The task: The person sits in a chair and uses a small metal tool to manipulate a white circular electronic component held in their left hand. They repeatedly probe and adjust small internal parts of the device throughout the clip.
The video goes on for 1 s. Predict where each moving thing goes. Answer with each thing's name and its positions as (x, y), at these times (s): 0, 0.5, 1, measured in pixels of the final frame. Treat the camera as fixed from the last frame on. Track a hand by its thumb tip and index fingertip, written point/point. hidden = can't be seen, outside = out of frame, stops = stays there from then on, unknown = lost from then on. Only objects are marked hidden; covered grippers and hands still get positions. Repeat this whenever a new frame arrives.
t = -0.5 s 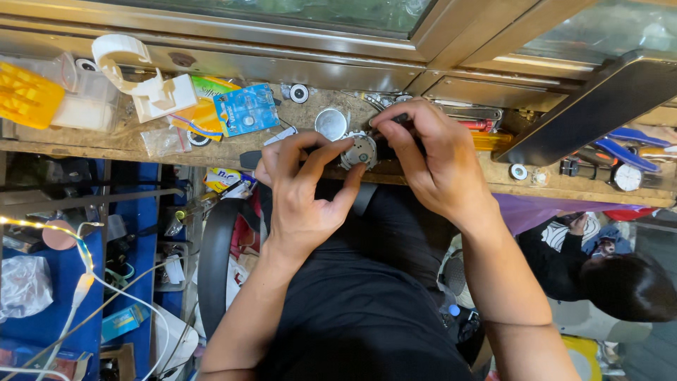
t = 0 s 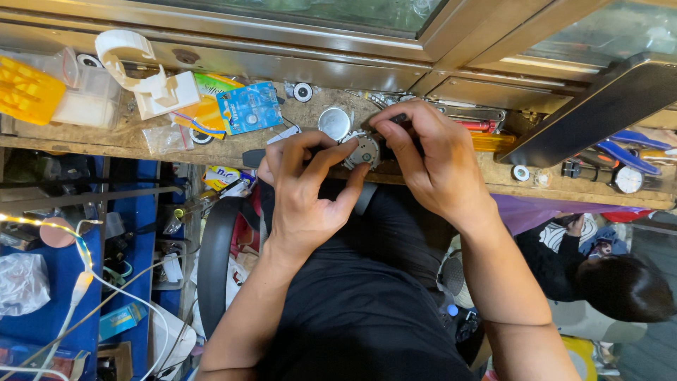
right hand: (385, 126)/(376, 122) (383, 125)/(374, 121) (363, 133)/(384, 136)

